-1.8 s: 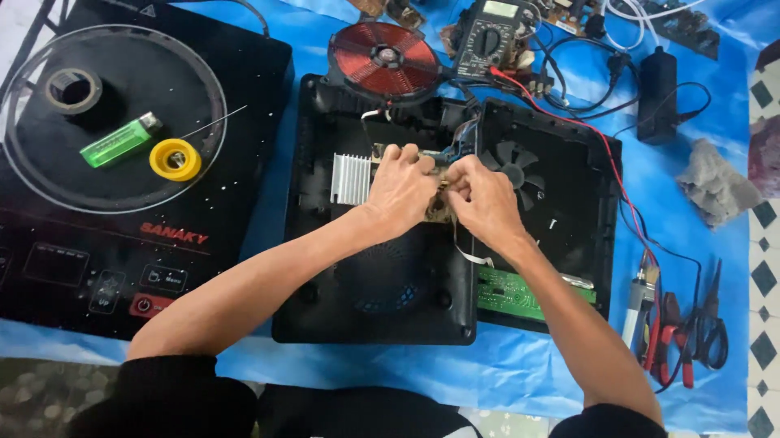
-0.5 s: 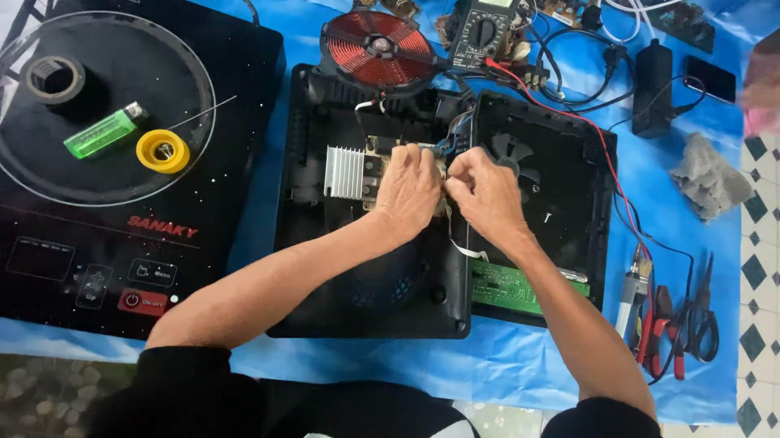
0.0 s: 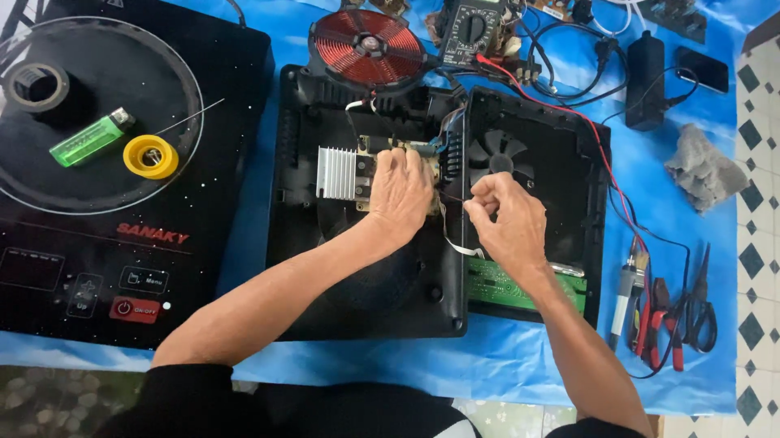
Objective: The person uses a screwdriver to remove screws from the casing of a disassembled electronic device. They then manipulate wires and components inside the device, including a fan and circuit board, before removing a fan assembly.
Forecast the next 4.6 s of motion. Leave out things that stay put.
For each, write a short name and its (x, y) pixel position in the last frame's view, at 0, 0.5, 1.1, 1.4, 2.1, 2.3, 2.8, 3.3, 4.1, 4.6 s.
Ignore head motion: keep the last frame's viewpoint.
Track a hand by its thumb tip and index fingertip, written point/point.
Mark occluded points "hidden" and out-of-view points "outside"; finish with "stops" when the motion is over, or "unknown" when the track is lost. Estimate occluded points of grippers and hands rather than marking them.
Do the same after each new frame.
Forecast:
left hand: (418, 189)/(416, 172) (414, 187)/(420, 177) (379, 186)/(378, 180) (330, 181)/(330, 182) (269, 208)/(266, 168) (263, 205)/(266, 164) (267, 207)/(269, 164) (347, 279)/(346, 258) (334, 291)/(343, 280) (337, 291)/(341, 280)
right hand: (469, 204)/(476, 193) (470, 187)/(474, 186) (418, 182)/(420, 178) (414, 180)/(425, 182) (411, 186)/(421, 182) (409, 185)/(420, 180) (403, 180)/(412, 178) (420, 178)/(430, 182) (417, 177)/(420, 183) (400, 183)/(412, 186)

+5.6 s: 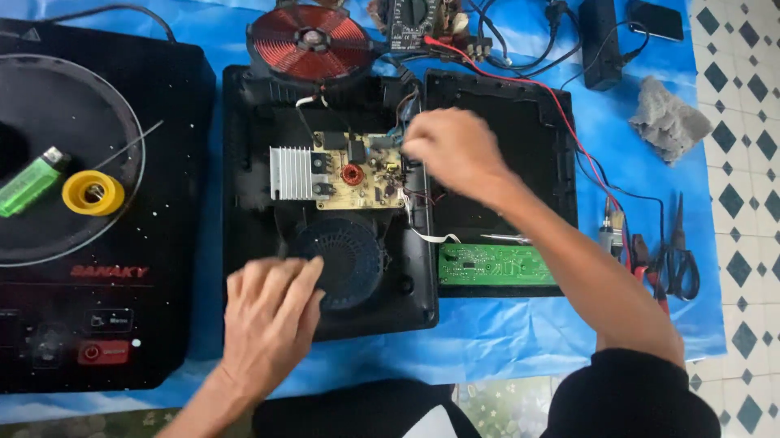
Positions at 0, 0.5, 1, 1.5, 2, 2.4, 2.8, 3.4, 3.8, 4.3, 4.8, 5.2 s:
black cooling fan with bracket and wire: (463, 144) (463, 144) (463, 144) (468, 139) (489, 123) (506, 119) (522, 123) (508, 126) (476, 123) (382, 102) (356, 175) (340, 196)
left hand: (320, 289)/(321, 263) (398, 194)/(408, 182) (399, 184)/(399, 183) (400, 182)/(398, 184) (401, 188)/(398, 187) (399, 186)/(397, 186) (411, 173)/(419, 151) (446, 140)/(440, 125) (509, 183)/(483, 87) (367, 103)/(384, 106) (309, 193)/(339, 172) (277, 220)/(311, 195)
right hand: (408, 148)/(410, 153) (461, 193)/(460, 188) (461, 174)/(472, 160) (467, 156)/(485, 136) (502, 129)/(507, 128) (526, 125)/(532, 121) (539, 138)/(533, 119) (523, 143)/(519, 121) (517, 133)/(499, 121) (435, 159)/(428, 134) (406, 216)/(406, 198) (399, 219)/(402, 210)

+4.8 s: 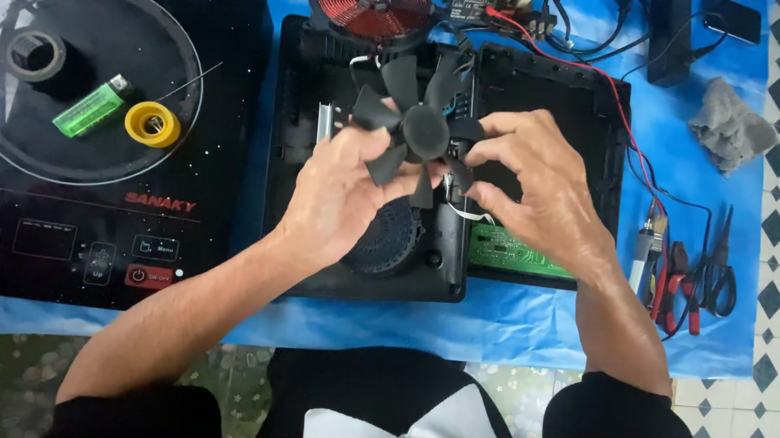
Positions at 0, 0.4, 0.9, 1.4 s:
black cooling fan with bracket and wire: (424, 130) (403, 150) (395, 162) (407, 134)
left hand: (384, 136)/(412, 121) (355, 154)/(385, 138) (334, 170)/(340, 137) (338, 154)/(354, 100)
right hand: (464, 181)/(470, 161) (455, 183)/(464, 172) (470, 158)/(466, 160) (466, 148)/(469, 124)

